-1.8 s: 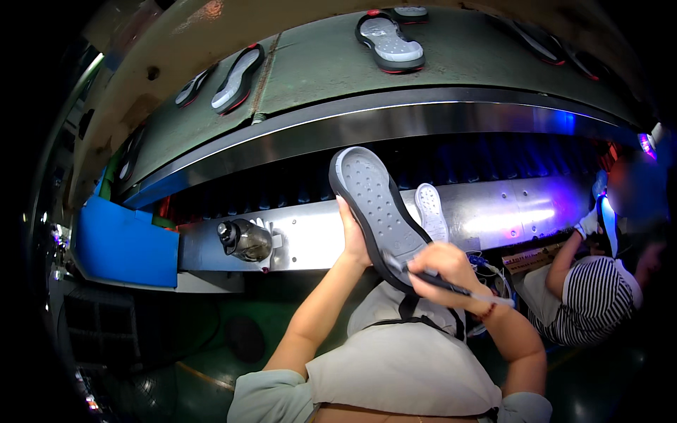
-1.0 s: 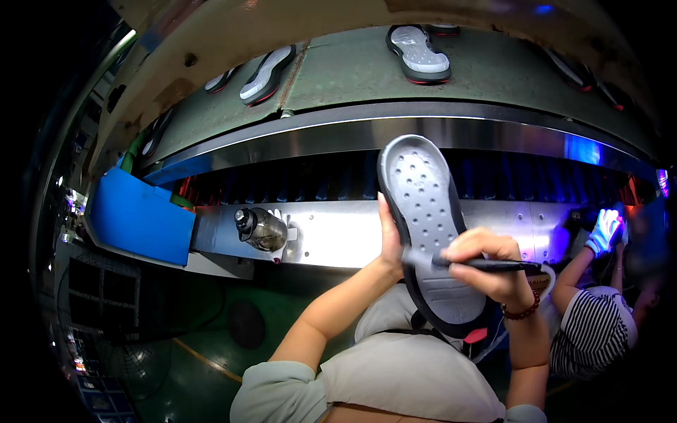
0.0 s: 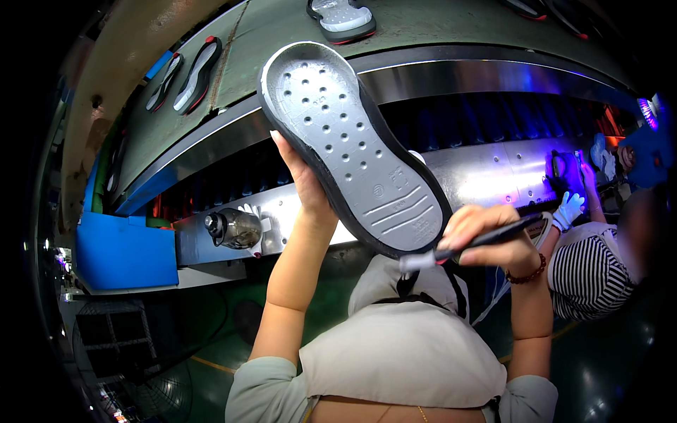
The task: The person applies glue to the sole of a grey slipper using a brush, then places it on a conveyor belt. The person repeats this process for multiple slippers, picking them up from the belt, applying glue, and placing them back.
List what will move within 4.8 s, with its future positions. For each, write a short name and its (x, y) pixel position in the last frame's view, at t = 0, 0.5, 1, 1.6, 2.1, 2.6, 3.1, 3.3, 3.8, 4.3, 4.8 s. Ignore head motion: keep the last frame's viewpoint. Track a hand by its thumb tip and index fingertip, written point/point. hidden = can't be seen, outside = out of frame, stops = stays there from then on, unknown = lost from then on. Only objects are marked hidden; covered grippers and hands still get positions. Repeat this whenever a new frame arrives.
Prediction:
grey slipper sole with black rim and red tip: (353, 153) (380, 117) (395, 114) (404, 110) (445, 187) (428, 213) (414, 198) (400, 197) (421, 198) (407, 185) (394, 166)
black-handled glue brush with feed tube: (471, 241) (475, 213) (437, 245) (453, 220) (464, 247) (479, 232) (489, 202) (497, 241) (481, 165) (471, 235) (460, 209)
left hand: (275, 135)/(329, 105) (293, 148)/(372, 115) (323, 165)/(366, 139) (331, 154)/(361, 135) (390, 158)/(416, 164) (396, 186)/(414, 191) (358, 179)/(388, 176) (334, 166)/(375, 165) (379, 157)/(432, 164) (361, 149)/(414, 149) (329, 147)/(407, 125)
right hand: (459, 254)/(454, 238) (473, 220)/(469, 206) (431, 250)/(432, 236) (440, 237)/(437, 221) (449, 264)/(440, 251) (466, 248)/(458, 241) (480, 224)/(474, 212) (488, 249)/(487, 235) (466, 166)/(465, 156) (453, 240)/(453, 230) (453, 227)/(450, 212)

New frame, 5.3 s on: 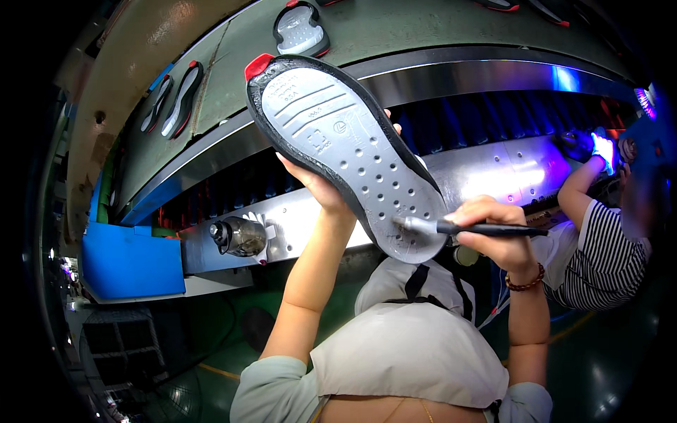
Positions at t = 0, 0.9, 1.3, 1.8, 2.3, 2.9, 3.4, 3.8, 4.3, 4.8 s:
grey slipper sole with black rim and red tip: (349, 161) (450, 162) (449, 215) (428, 214) (407, 217) (423, 198) (413, 188) (388, 186) (369, 214) (384, 155)
black-handled glue brush with feed tube: (471, 228) (471, 242) (482, 252) (491, 228) (506, 225) (486, 184) (462, 213) (476, 195) (475, 207) (485, 215)
left hand: (276, 152)/(352, 102) (398, 173)/(434, 170) (432, 199)/(443, 208) (393, 191)/(416, 202) (374, 191)/(400, 204) (396, 184)/(423, 194) (391, 181)/(418, 193) (368, 190)/(388, 191) (335, 233)/(362, 234) (300, 195)/(346, 190)
right hand: (456, 253)/(453, 237) (460, 265)/(456, 253) (477, 267)/(465, 259) (488, 246)/(478, 236) (498, 235)/(491, 226) (475, 187)/(472, 182) (447, 214)/(446, 207) (465, 197)/(460, 191) (473, 201)/(472, 199) (485, 211)/(486, 209)

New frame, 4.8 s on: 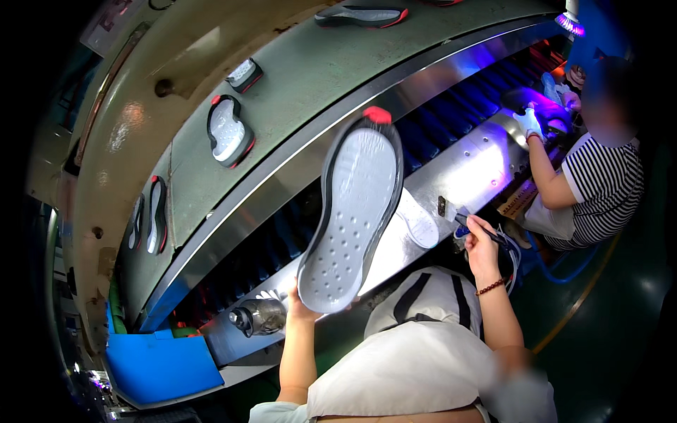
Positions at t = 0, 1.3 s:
grey slipper sole with black rim and red tip: (351, 211) (381, 9)
black-handled glue brush with feed tube: (471, 223) (488, 208)
left hand: (288, 276)/(330, 256) (359, 3)/(380, 13)
right hand: (469, 220)/(470, 217) (485, 206)/(482, 204)

